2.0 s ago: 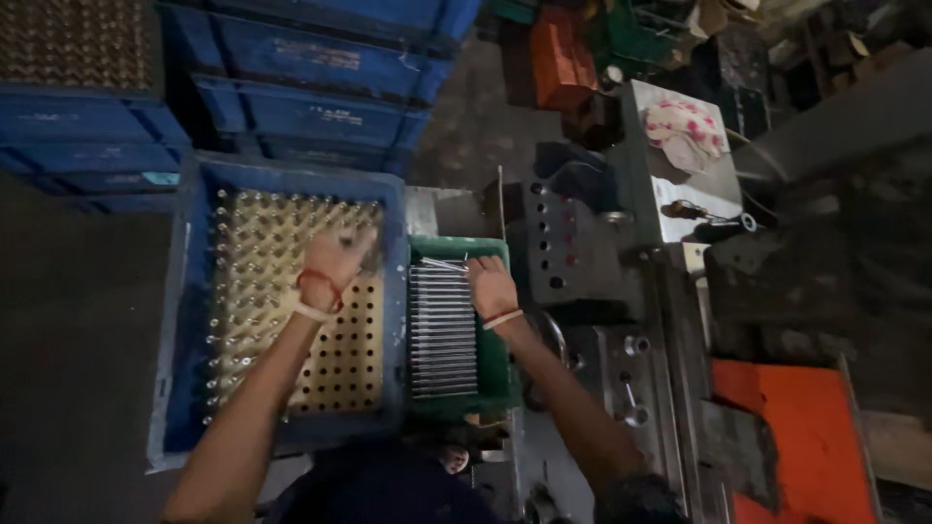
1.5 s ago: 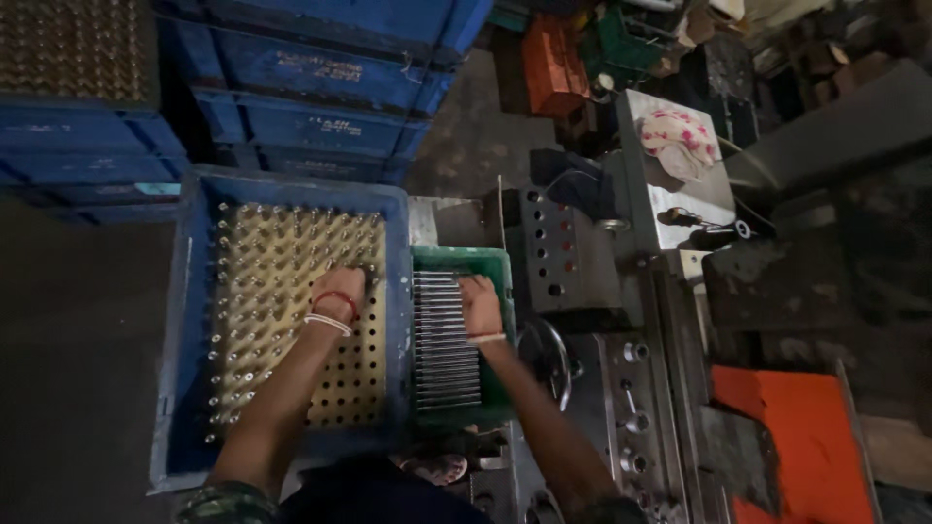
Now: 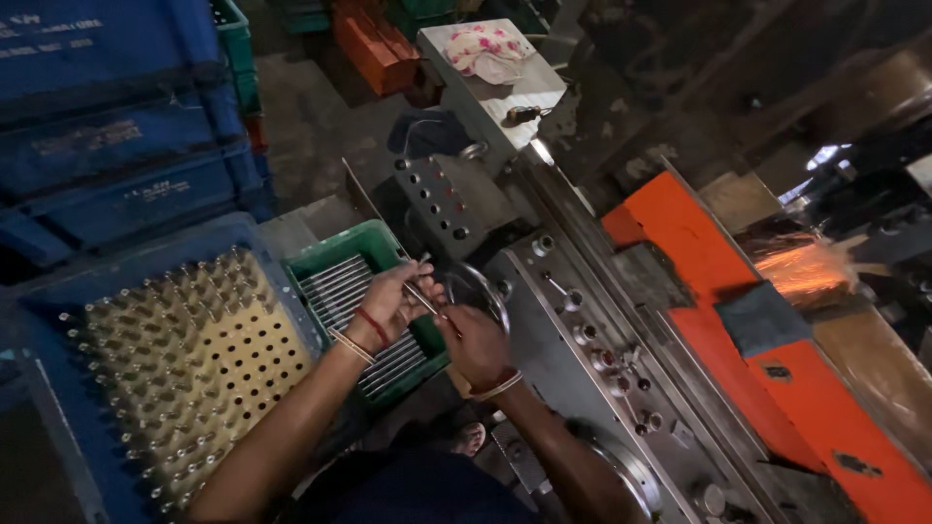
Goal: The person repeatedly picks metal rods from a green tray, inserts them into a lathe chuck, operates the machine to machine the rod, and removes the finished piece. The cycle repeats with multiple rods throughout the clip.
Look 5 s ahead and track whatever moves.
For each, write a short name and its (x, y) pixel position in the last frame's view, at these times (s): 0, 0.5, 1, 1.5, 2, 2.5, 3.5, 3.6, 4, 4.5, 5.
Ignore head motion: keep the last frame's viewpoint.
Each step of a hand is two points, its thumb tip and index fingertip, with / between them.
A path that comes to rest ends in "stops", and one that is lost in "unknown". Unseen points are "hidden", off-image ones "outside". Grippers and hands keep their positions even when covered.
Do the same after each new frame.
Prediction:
steel rod: (424, 301) (407, 284) (383, 354) (432, 281) (343, 343) (527, 224) hidden hidden hidden hidden (813, 308)
small metal drive clamp: (418, 263) (409, 281) (419, 288) (435, 278) hidden hidden hidden hidden hidden hidden hidden
hex key: hidden (444, 301) (462, 276) (456, 309) hidden hidden hidden hidden hidden hidden hidden
left hand: (416, 258)/(430, 266) (437, 269)/(425, 282) (442, 285)/(432, 311) (471, 266)/(459, 291) (339, 275)/(347, 274) (551, 168)/(557, 167) (885, 299)/(874, 306) (853, 320)/(834, 328) (859, 319)/(862, 320) (884, 279)/(865, 285) (872, 242)/(859, 253)
right hand: (437, 319)/(442, 313) (461, 320)/(457, 320) (468, 326)/(462, 316) (461, 330)/(475, 362) (562, 409)/(567, 414) (802, 513)/outside outside outside outside outside outside

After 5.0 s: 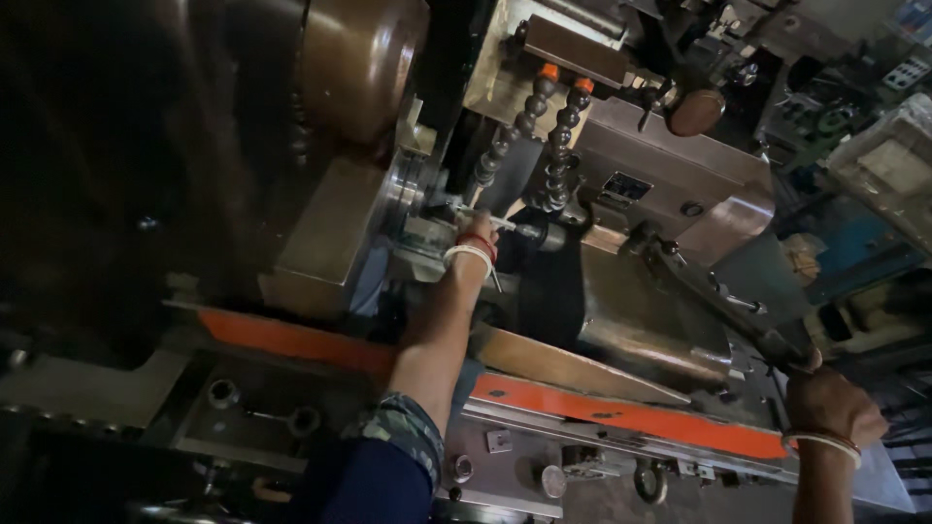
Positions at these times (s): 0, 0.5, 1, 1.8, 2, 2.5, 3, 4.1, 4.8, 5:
steel rod: (492, 274) (492, 273) (491, 269) (497, 260) (490, 264) (487, 227) (488, 216) stops
steel rod: (488, 217) (490, 218) (493, 218) hidden hidden hidden hidden (470, 228) (146, 335) outside
small metal drive clamp: hidden hidden hidden hidden hidden (454, 212) (454, 205) (437, 195) stops
small metal drive clamp: (454, 205) (453, 204) (462, 205) (445, 215) (441, 217) (431, 223) hidden (434, 231) (222, 254) outside
left hand: (490, 182)/(491, 197) (490, 186)/(491, 201) (478, 177)/(494, 189) (473, 193)/(481, 203) (466, 191)/(470, 200) (456, 183)/(458, 185) (445, 182)/(464, 180) (454, 185)/(457, 179) (272, 260)/(240, 243) outside
right hand: (812, 345)/(817, 381) (815, 347)/(823, 390) (816, 348)/(823, 394) (821, 334)/(825, 385) (815, 327)/(817, 368) (819, 330)/(824, 375) (823, 329)/(832, 365) (796, 371)/(840, 350) (268, 454)/(256, 413) (193, 471)/(198, 426)

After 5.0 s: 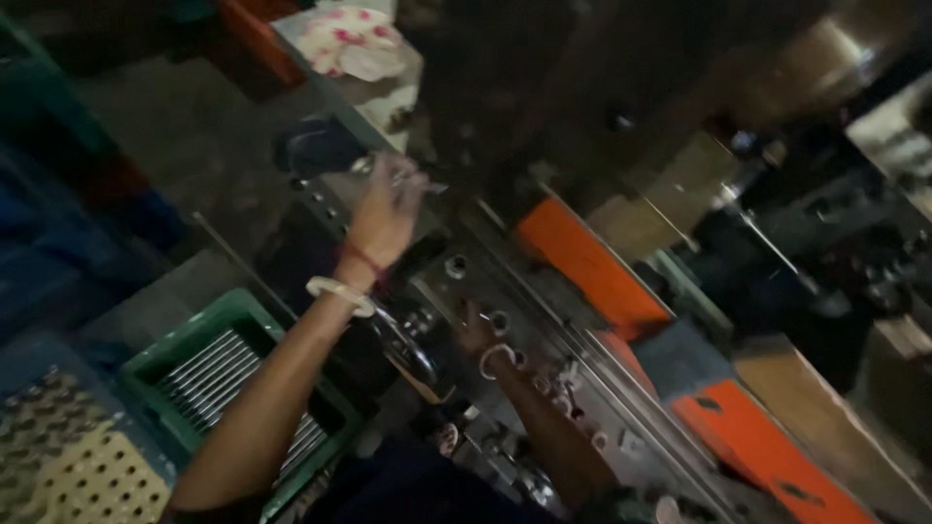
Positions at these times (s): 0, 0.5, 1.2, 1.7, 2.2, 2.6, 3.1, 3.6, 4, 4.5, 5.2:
steel rod: (415, 183) (327, 264) (265, 332) (181, 352) (190, 343) stops
steel rod: hidden hidden hidden hidden (84, 433) (71, 430) (203, 395) (337, 388) (315, 362) (297, 470) (263, 362)
small metal drive clamp: (396, 178) (284, 262) (154, 334) outside (10, 476) (64, 450) (128, 418) (300, 348) (316, 356) (297, 379) (266, 357)
hex key: hidden hidden hidden hidden (212, 333) (216, 332) (245, 364) (320, 375) (379, 383) (343, 405) hidden
left hand: (423, 172)/(410, 162) (315, 229)/(312, 257) (191, 295)/(200, 321) outside (92, 445)/(101, 442) (74, 418)/(72, 436) (104, 387)/(136, 412) (294, 344)/(309, 345) (336, 337)/(328, 333) (330, 361)/(332, 394) (292, 337)/(298, 355)
right hand: (440, 311)/(453, 282) (349, 263)/(344, 287) (249, 345)/(259, 338) (179, 350)/(169, 345) (177, 350)/(180, 327) (183, 353)/(187, 344) (247, 387)/(262, 380) (375, 389)/(387, 381) (398, 409)/(405, 397) (368, 419)/(364, 407) (364, 399)/(388, 430)

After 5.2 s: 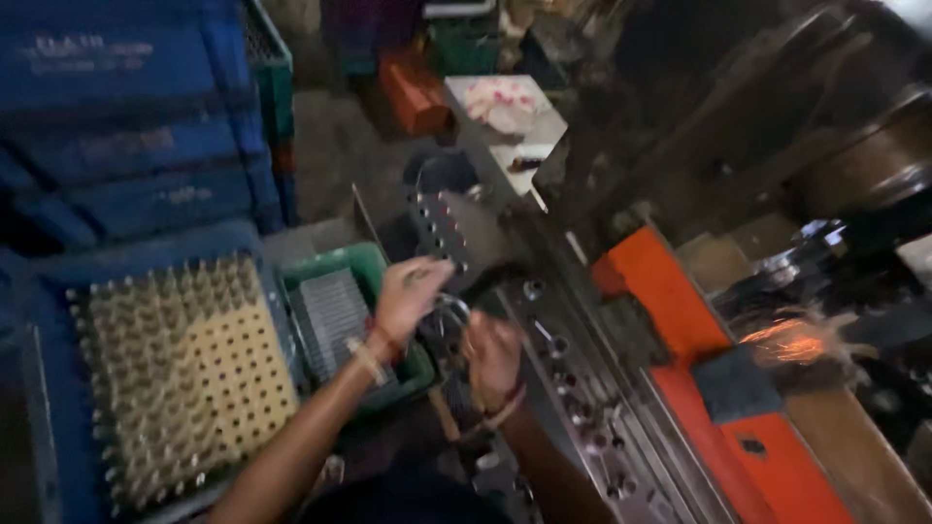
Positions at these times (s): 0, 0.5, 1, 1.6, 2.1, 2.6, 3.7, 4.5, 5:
steel rod: (412, 277) (390, 342) (372, 395) hidden hidden hidden hidden hidden hidden
left hand: (439, 264)/(435, 281) (300, 385)/(290, 380) (400, 371)/(388, 358) (412, 425)/(412, 405) (437, 385)/(439, 362) (726, 366)/(724, 348) (870, 352)/(862, 355) (863, 320)/(852, 327) (855, 328)/(853, 334)
right hand: (482, 319)/(488, 353) (546, 430)/(547, 448) (547, 486)/(549, 503) outside outside outside outside outside outside

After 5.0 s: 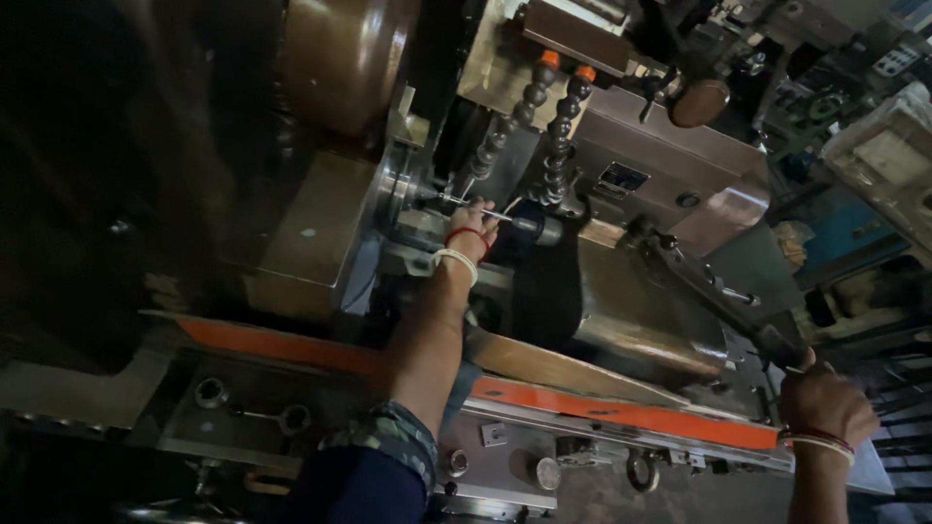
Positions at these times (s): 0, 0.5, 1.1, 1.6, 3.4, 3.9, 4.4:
hex key: hidden hidden hidden hidden hidden (52, 442) outside
left hand: (483, 180)/(488, 182) (461, 166)/(490, 179) (484, 185)/(487, 205) (349, 303)/(325, 269) unknown
right hand: (808, 345)/(813, 377) (811, 347)/(820, 377) (809, 338)/(829, 345) (495, 408)/(501, 387) outside unknown

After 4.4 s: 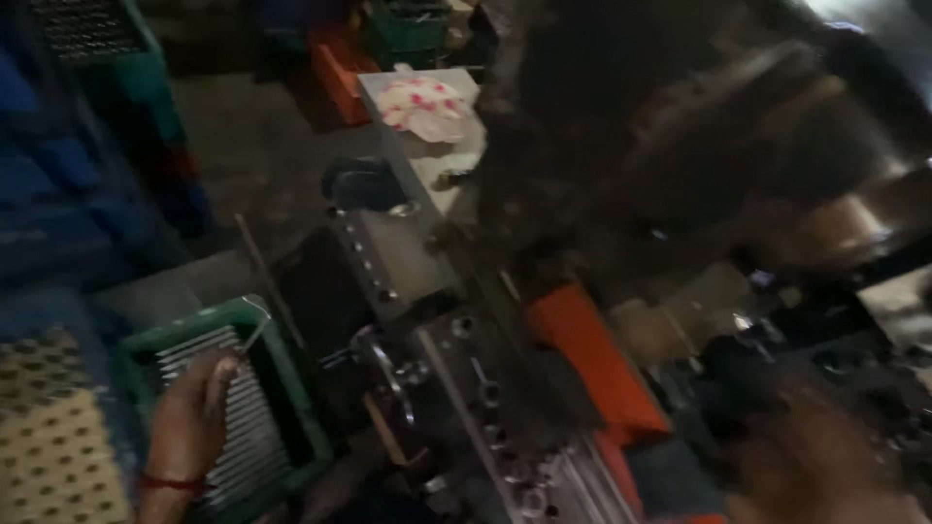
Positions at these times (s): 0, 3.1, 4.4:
hex key: (256, 325) (411, 460) outside
left hand: (229, 354)/(236, 363) (379, 488)/(384, 487) outside
right hand: (735, 421)/(788, 401) outside outside

